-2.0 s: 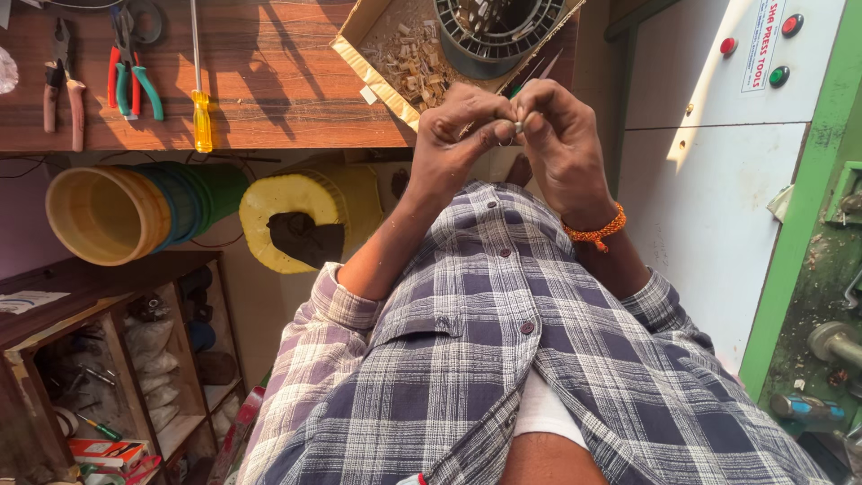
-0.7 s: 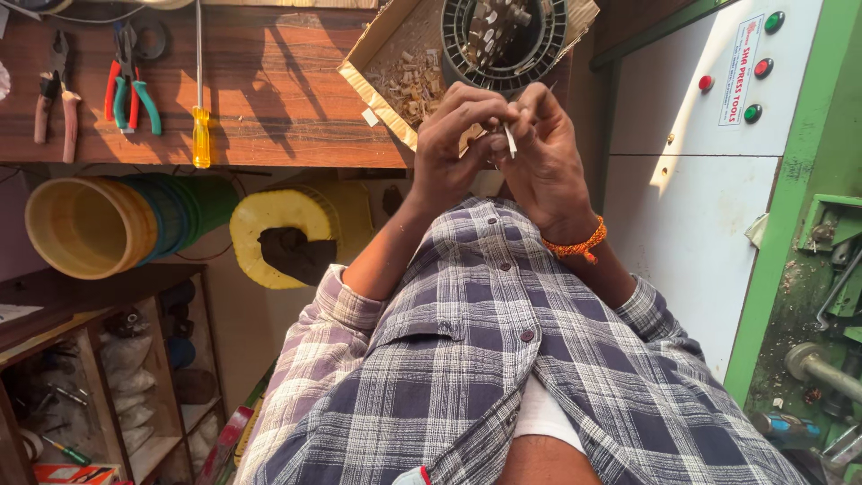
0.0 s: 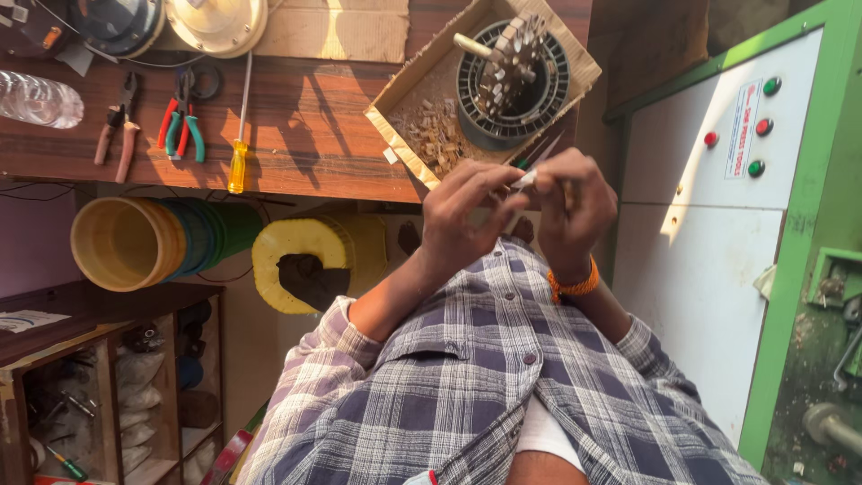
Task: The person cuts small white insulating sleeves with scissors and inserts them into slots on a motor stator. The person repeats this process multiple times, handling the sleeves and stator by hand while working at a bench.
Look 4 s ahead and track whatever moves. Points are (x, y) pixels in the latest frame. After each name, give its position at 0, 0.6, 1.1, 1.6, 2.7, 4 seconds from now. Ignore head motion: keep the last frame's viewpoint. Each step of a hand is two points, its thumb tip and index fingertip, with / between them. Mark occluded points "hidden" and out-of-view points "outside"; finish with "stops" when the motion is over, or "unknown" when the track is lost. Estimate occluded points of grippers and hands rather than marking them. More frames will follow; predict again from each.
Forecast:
small white insulating sleeve: (525, 179) hidden hidden (522, 191) hidden (479, 208)
left hand: (511, 206)/(507, 189) (525, 376)/(530, 381) (532, 319)/(542, 336) (500, 215)/(494, 209) (476, 344)/(455, 297) (470, 215)/(463, 199)
right hand: (539, 169)/(546, 169) (522, 174)/(512, 182) (524, 162)/(511, 173) (555, 213)/(548, 174) outside (478, 220)/(486, 198)

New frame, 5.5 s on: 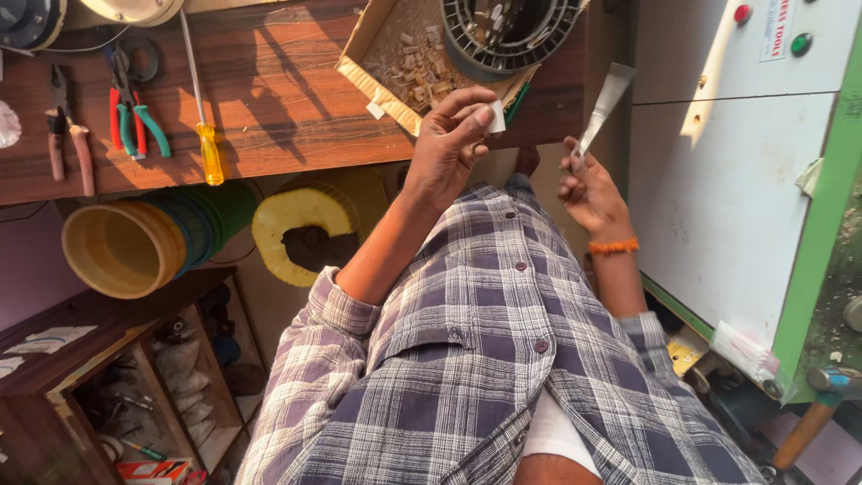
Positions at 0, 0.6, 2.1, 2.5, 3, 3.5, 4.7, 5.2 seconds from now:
metal scissors: (591, 131) (491, 165) (496, 157) (494, 145) (622, 76) (555, 72) (616, 100) (573, 82)
small white insulating sleeve: (494, 117) (464, 90) (459, 85) (461, 82) (480, 90) hidden hidden hidden
left hand: (483, 114)/(487, 97) (451, 87)/(447, 75) (447, 83)/(441, 69) (448, 79)/(443, 66) (480, 86)/(482, 54) (513, 165)/(544, 92) (501, 108)/(492, 96) (511, 152)/(515, 139)
right hand: (566, 137)/(556, 122) (505, 246)/(468, 207) (504, 230)/(489, 220) (504, 221)/(493, 217) (575, 166)/(533, 128) (511, 155)/(507, 140) (516, 114)/(540, 96) (519, 141)/(520, 119)

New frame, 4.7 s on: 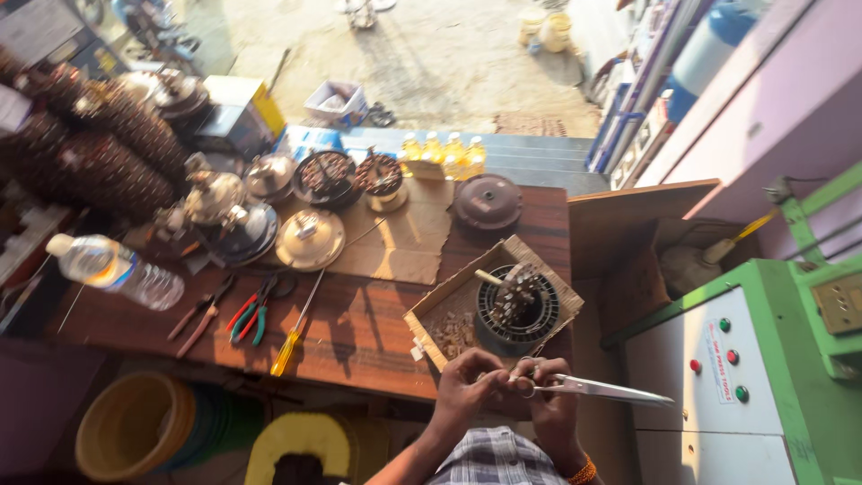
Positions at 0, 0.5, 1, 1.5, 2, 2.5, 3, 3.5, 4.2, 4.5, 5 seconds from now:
metal scissors: (587, 387) (558, 371) (561, 360) (509, 364) (477, 399) (471, 394) (468, 389) (471, 395) (476, 409) stops
small white insulating sleeve: hidden hidden hidden (464, 368) (459, 357) (454, 352) (450, 351) (449, 355) (448, 369) stops
left hand: (506, 375)/(500, 366) (508, 403)/(512, 393) (501, 392)/(513, 376) (465, 369)/(456, 330) (451, 353)/(461, 344) (446, 352)/(455, 339) (444, 351)/(453, 339) (443, 353)/(454, 344) (436, 364)/(447, 357) stops
right hand: (515, 378)/(533, 371) (517, 404)/(520, 389) (510, 393)/(517, 376) (489, 423)/(476, 402) (500, 477)/(470, 457) (487, 467)/(462, 441) (481, 461)/(465, 441) (488, 471)/(478, 456) (504, 480)/(492, 466) (503, 479)/(494, 466) (507, 473)/(499, 463)

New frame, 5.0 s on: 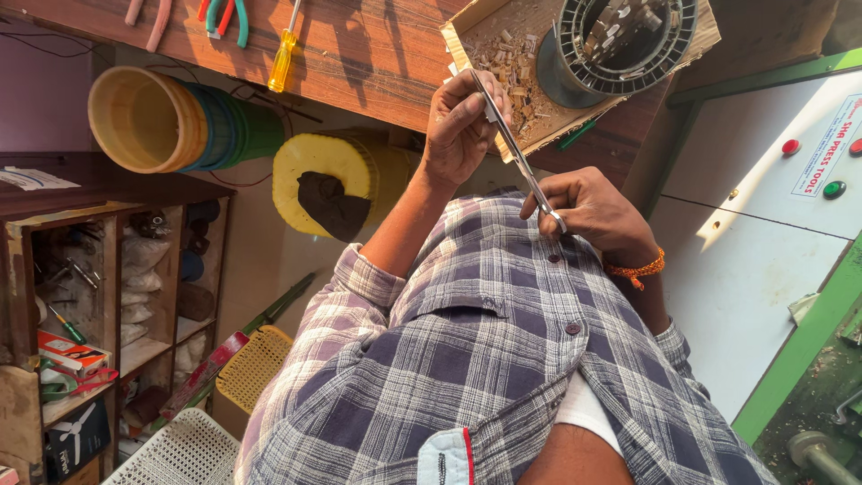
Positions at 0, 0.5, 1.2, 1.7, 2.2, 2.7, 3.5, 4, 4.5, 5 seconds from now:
metal scissors: (521, 162) (522, 160) (621, 143) (659, 128) stops
small white insulating sleeve: (490, 110) (493, 109) (495, 104) (558, 137) (541, 148) (549, 131) (556, 150) (552, 146) (606, 95) outside
left hand: (477, 89)/(492, 85) (482, 89)/(496, 86) (493, 104)/(492, 79) (548, 142)/(554, 131) (534, 148)/(534, 140) (541, 135)/(534, 134) (564, 176)/(559, 161) (547, 155)/(532, 151) (547, 105)/(566, 106) (605, 29)/outside
right hand: (535, 228)/(528, 217) (540, 226)/(532, 215) (571, 166)/(589, 172) (557, 145)/(560, 136) (547, 147)/(554, 141) (555, 133)/(565, 121) (564, 159)/(571, 159) (554, 168)/(568, 149) (608, 103)/(609, 108) outside

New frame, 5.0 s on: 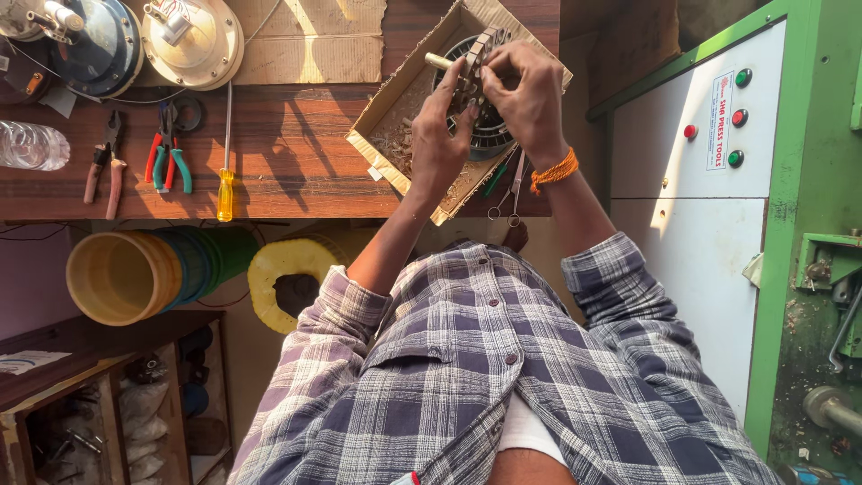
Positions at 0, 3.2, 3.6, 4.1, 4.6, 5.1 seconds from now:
small white insulating sleeve: (376, 174) (376, 174) (370, 176) (364, 177) (356, 214) (444, 213)
left hand: (479, 100)/(460, 36) (245, 326)/(255, 324) (425, 25)/(433, 18) (379, 181)/(365, 154) (370, 201)/(371, 196) (447, 209)/(445, 201)
right hand: (474, 59)/(480, 57) (615, 209)/(598, 186) (528, 195)/(521, 187) (503, 206)/(495, 201) (493, 204)/(485, 200) (448, 206)/(438, 202)

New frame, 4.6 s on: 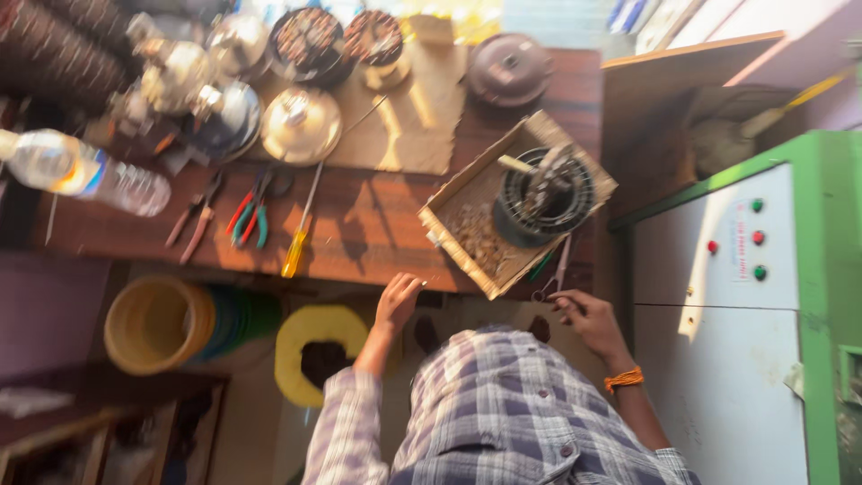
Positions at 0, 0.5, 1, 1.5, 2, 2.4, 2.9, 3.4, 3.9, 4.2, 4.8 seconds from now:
small white insulating sleeve: (422, 283) (508, 288) (527, 295) (539, 285) (540, 286) (562, 281) (566, 275) (553, 263) (548, 266) (568, 266) (569, 265)
left hand: (430, 275)/(433, 270) (505, 287)/(505, 280) (521, 300)/(521, 292) (532, 290)/(537, 282) (537, 292)/(537, 287) (533, 267)/(537, 265) (565, 287)/(568, 263) (556, 267)/(548, 258) (530, 253)/(535, 245) (555, 287)/(570, 269) (561, 265)/(566, 255)
right hand: (548, 288)/(539, 285) (513, 283)/(501, 279) (520, 296)/(524, 291) (543, 288)/(546, 280) (542, 288)/(544, 282) (584, 271)/(580, 268) (571, 270)/(574, 249) (560, 266)/(561, 254) (558, 264)/(560, 254) (577, 260)/(570, 239) (572, 263)/(570, 259)

